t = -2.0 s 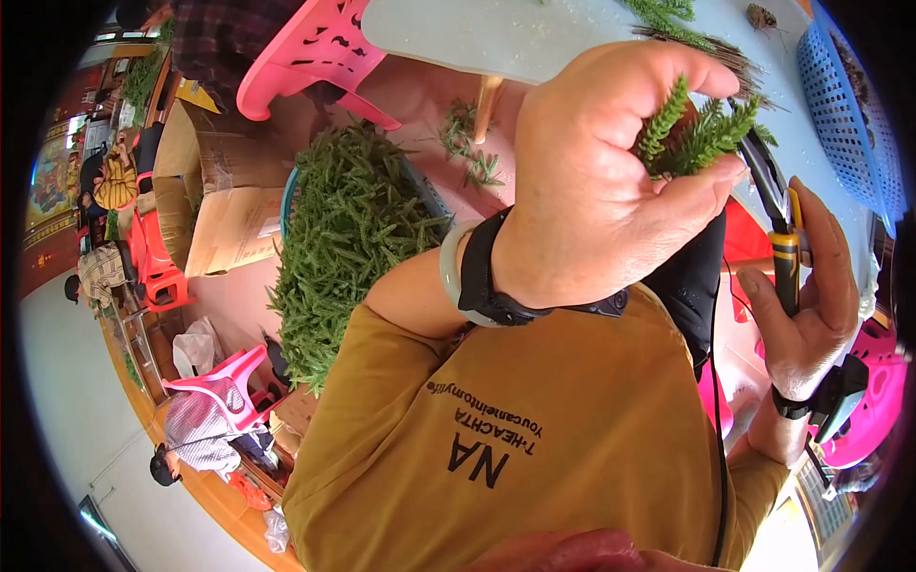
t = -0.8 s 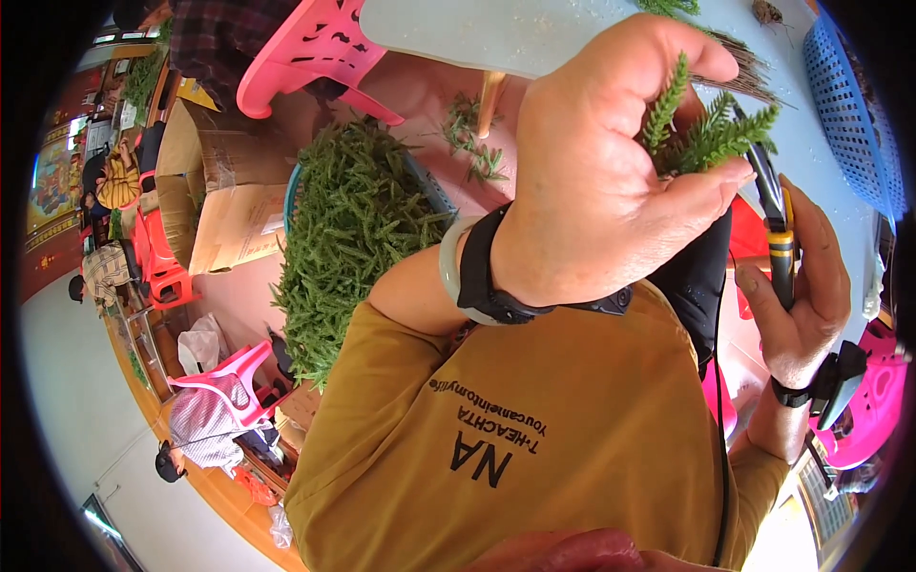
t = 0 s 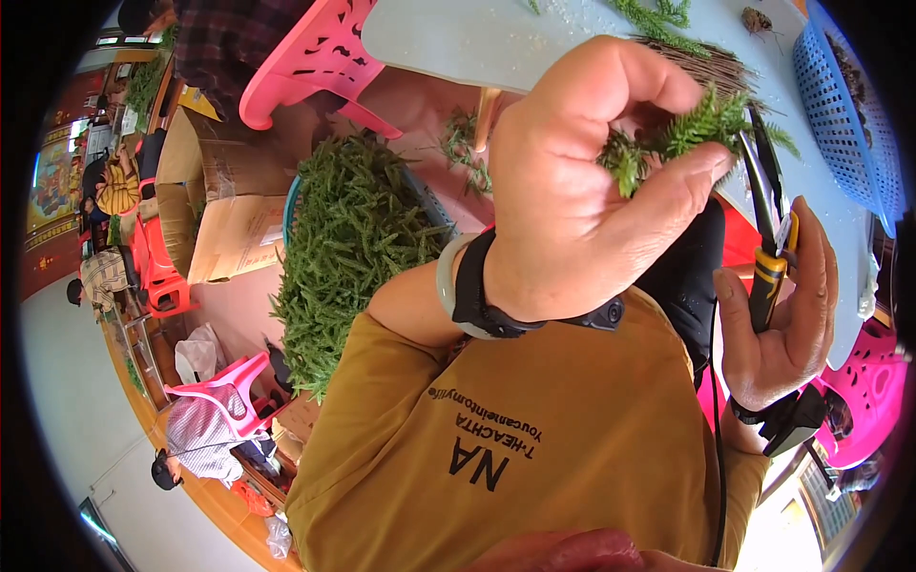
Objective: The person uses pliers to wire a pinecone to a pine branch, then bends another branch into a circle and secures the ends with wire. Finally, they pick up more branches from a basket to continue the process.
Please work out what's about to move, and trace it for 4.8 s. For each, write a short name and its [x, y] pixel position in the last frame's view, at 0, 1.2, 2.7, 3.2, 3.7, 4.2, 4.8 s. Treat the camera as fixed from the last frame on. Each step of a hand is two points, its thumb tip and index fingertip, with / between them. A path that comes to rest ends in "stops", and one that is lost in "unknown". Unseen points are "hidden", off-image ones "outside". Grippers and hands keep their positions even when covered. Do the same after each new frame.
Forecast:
yellow and black needle-nose pliers: [771, 255] [751, 219] [747, 204] [764, 212] [798, 239] [763, 250] [760, 257]
pine branch wreath with pinecone: [684, 137] [705, 151] [708, 164] [686, 160] [699, 229] [698, 250] [695, 246]
left hand: [706, 157]/[679, 107] [689, 193]/[689, 163] [692, 174]/[687, 158] [704, 125]/[666, 102] [724, 165]/[706, 141] [719, 180]/[714, 165] [719, 171]/[709, 158]
right hand: [740, 277]/[804, 206] [708, 245]/[777, 178] [715, 233]/[766, 167] [725, 247]/[772, 170] [772, 313]/[789, 199] [750, 324]/[757, 219] [735, 323]/[752, 224]

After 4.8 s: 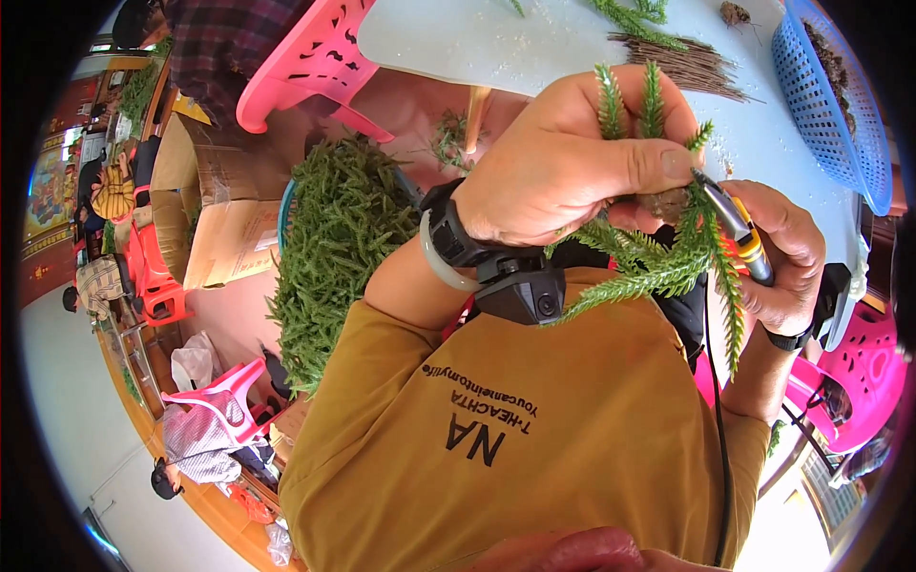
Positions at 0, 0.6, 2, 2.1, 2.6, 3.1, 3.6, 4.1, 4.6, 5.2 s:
yellow and black needle-nose pliers: [740, 232] [735, 235] [731, 218] [734, 218] [739, 232] [734, 223] [754, 214] [715, 233] [716, 219] [758, 221]
pine branch wreath with pinecone: [673, 217] [670, 214] hidden [672, 191] [674, 204] [666, 194] [671, 150] [637, 94] [620, 50] hidden
right hand: [721, 298]/[730, 200] [715, 268]/[724, 209] [698, 262]/[720, 191] [700, 262]/[719, 189] [714, 261]/[732, 189] [708, 253]/[730, 184] [709, 263]/[743, 185] [680, 268]/[714, 189] [689, 272]/[721, 200] [734, 265]/[761, 199]

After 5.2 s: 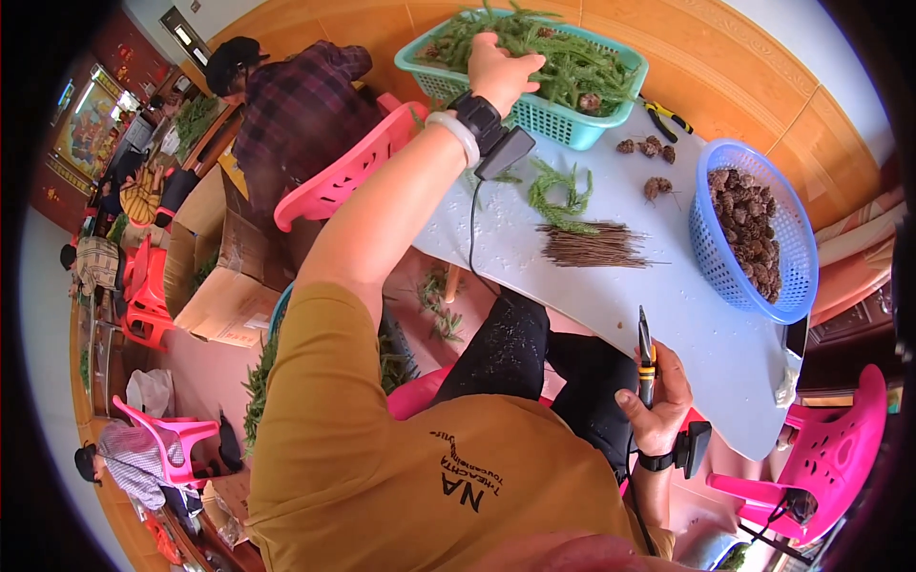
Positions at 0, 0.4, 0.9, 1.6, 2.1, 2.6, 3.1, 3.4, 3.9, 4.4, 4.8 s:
yellow and black needle-nose pliers: [646, 360] [643, 362] [662, 358] [657, 357] [661, 343] [664, 434] [660, 421] [675, 414] [664, 404] [661, 428] [664, 465]
pine branch wreath with pinecone: [512, 40] [524, 59] hidden hidden hidden hidden hidden hidden hidden hidden hidden
curled green pine branch: [560, 196] [560, 196] [560, 196] [564, 177] [563, 219] [583, 401] [592, 310] [619, 375] [635, 365] [608, 408] [596, 449]
left hand: [537, 53]/[522, 44] [535, 78]/[529, 58] [515, 83]/[498, 61] [538, 191]/[552, 184] [526, 225]/[557, 214] [551, 394]/[575, 388] [582, 324]/[591, 319] [613, 375]/[616, 376] [602, 355]/[615, 352] [596, 397]/[610, 396] [583, 444]/[602, 437]
right hand: [619, 395]/[652, 343] [618, 394]/[648, 340] [633, 398]/[658, 340] [628, 397]/[653, 342] [633, 387]/[659, 332] [644, 496]/[640, 400] [643, 466]/[654, 398] [655, 451]/[664, 394] [650, 440]/[658, 387] [658, 477]/[656, 411] [655, 515]/[656, 433]

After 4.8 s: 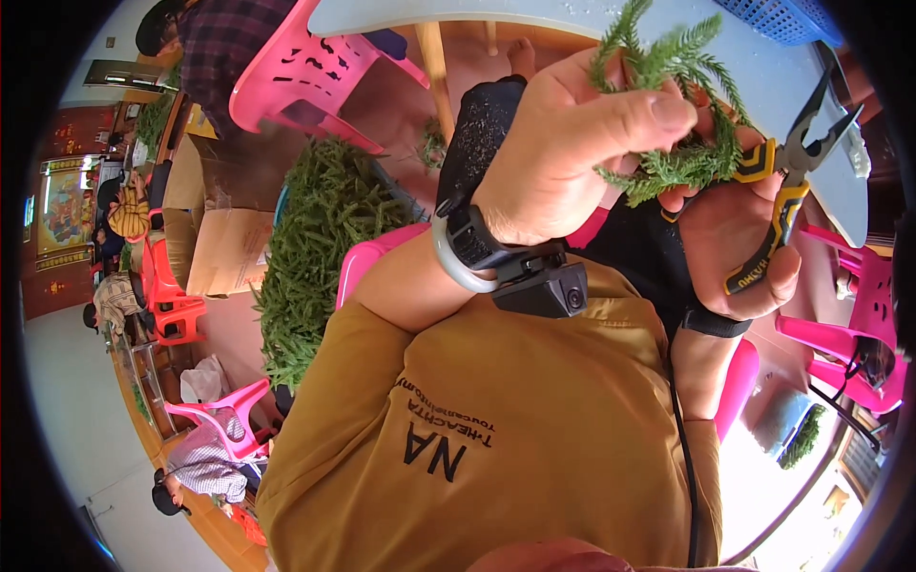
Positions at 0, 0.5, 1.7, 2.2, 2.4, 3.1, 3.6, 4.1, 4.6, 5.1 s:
yellow and black needle-nose pliers: [787, 167] [801, 240] [741, 143] [729, 136] [716, 127] [677, 112] [754, 105] [710, 102] [714, 107] [687, 127]
curled green pine branch: [673, 117] [669, 122] [664, 82] [625, 91] [614, 91] [583, 68] [504, 10] [498, 6] [527, 8] [563, 20]
left hand: [647, 98]/[673, 107] [639, 108]/[659, 96] [620, 73]/[637, 34] [616, 61]/[617, 42] [605, 66]/[605, 47] [578, 33]/[574, 24] outside outside outside outside
right hand: [807, 271]/[750, 122] [799, 355]/[760, 188] [781, 276]/[735, 131] [759, 215]/[677, 119] [760, 225]/[696, 129] [722, 179]/[665, 111] [780, 186]/[729, 94] [737, 168]/[676, 83] [737, 173]/[677, 91] [704, 201]/[669, 112]

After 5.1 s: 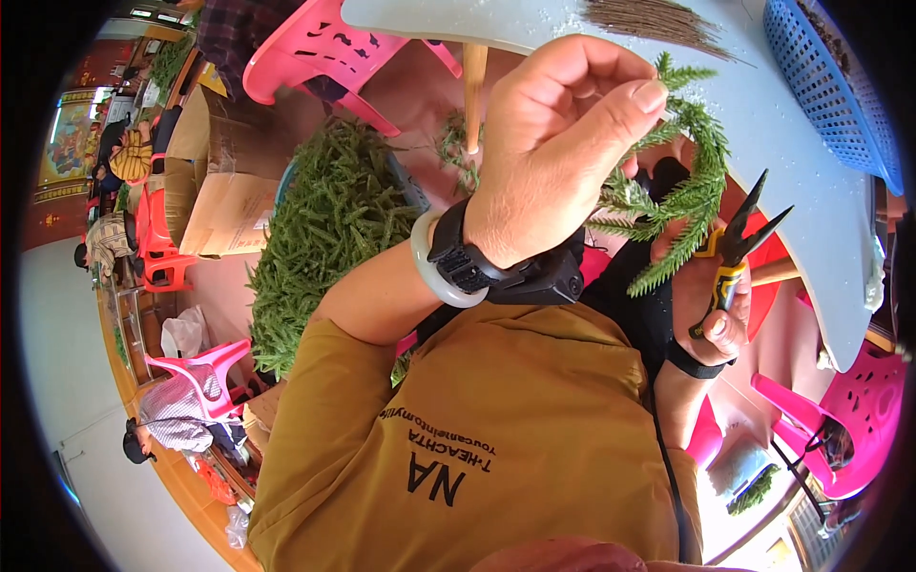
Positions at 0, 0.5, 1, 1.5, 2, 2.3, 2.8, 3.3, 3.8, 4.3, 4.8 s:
yellow and black needle-nose pliers: [728, 253] [750, 299] [799, 314] [776, 321] [769, 302] [773, 306] [780, 292] [760, 284] [744, 280] [725, 276] [729, 274]
curled green pine branch: [670, 160] [719, 214] [724, 203] [721, 205] [720, 212] [715, 218] [722, 181] [724, 150] [728, 146] [695, 199] [704, 211]
left hand: [653, 86]/[652, 78] [701, 167]/[701, 119] [691, 191]/[694, 108] [696, 209]/[702, 133] [695, 219]/[705, 175] [705, 206]/[708, 159] [697, 199]/[699, 148] [676, 187]/[682, 154] [657, 171]/[691, 163] [681, 225]/[707, 181] [722, 224]/[714, 200]
right hand: [717, 333]/[716, 227] [720, 376]/[745, 245] [757, 398]/[792, 250] [751, 426]/[767, 287] [751, 414]/[746, 254] [753, 406]/[773, 274] [761, 377]/[760, 253] [742, 378]/[735, 237] [723, 366]/[717, 235] [700, 369]/[719, 247] [709, 358]/[717, 246]

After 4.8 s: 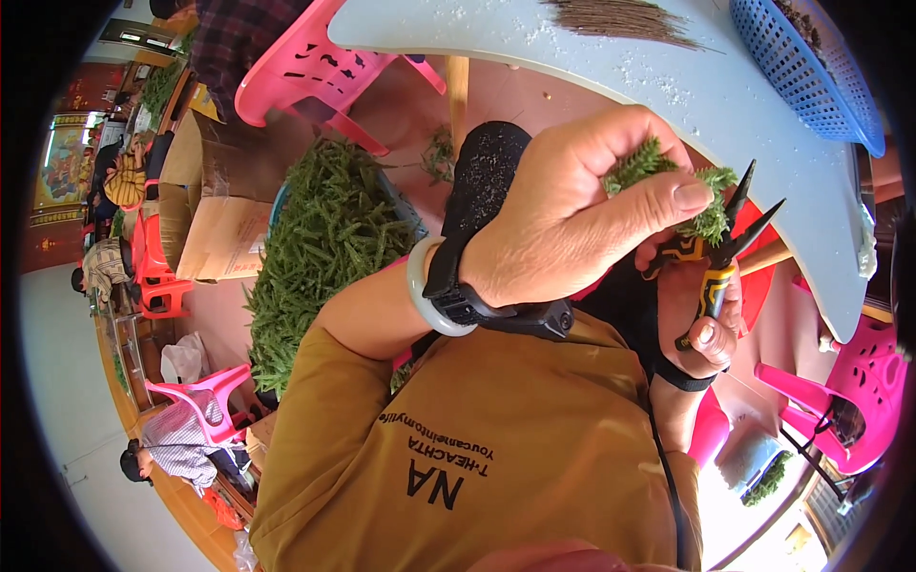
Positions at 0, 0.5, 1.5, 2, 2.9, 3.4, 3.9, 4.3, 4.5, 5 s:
yellow and black needle-nose pliers: [717, 255] [720, 261] [708, 254] [706, 250] [819, 173] [779, 133] [782, 134] hidden hidden hidden
curled green pine branch: [684, 193] [690, 208] [688, 200] [702, 201] [650, 151] [604, 105] [606, 76] [613, 105] [618, 110] [597, 72]
left hand: [699, 198]/[691, 178] [687, 198]/[708, 174] [674, 227]/[680, 202] [672, 223]/[678, 215] [635, 129]/[623, 117] [582, 66]/[570, 57] [585, 71]/[579, 61] [598, 86]/[593, 78] [611, 105]/[606, 96] [590, 69]/[584, 54]
right hand: [706, 338]/[702, 230] [711, 339]/[713, 229] [698, 348]/[693, 225] [695, 322]/[681, 213] [795, 200]/[831, 173] [775, 163]/[796, 124] [779, 149]/[801, 115] outside outside outside

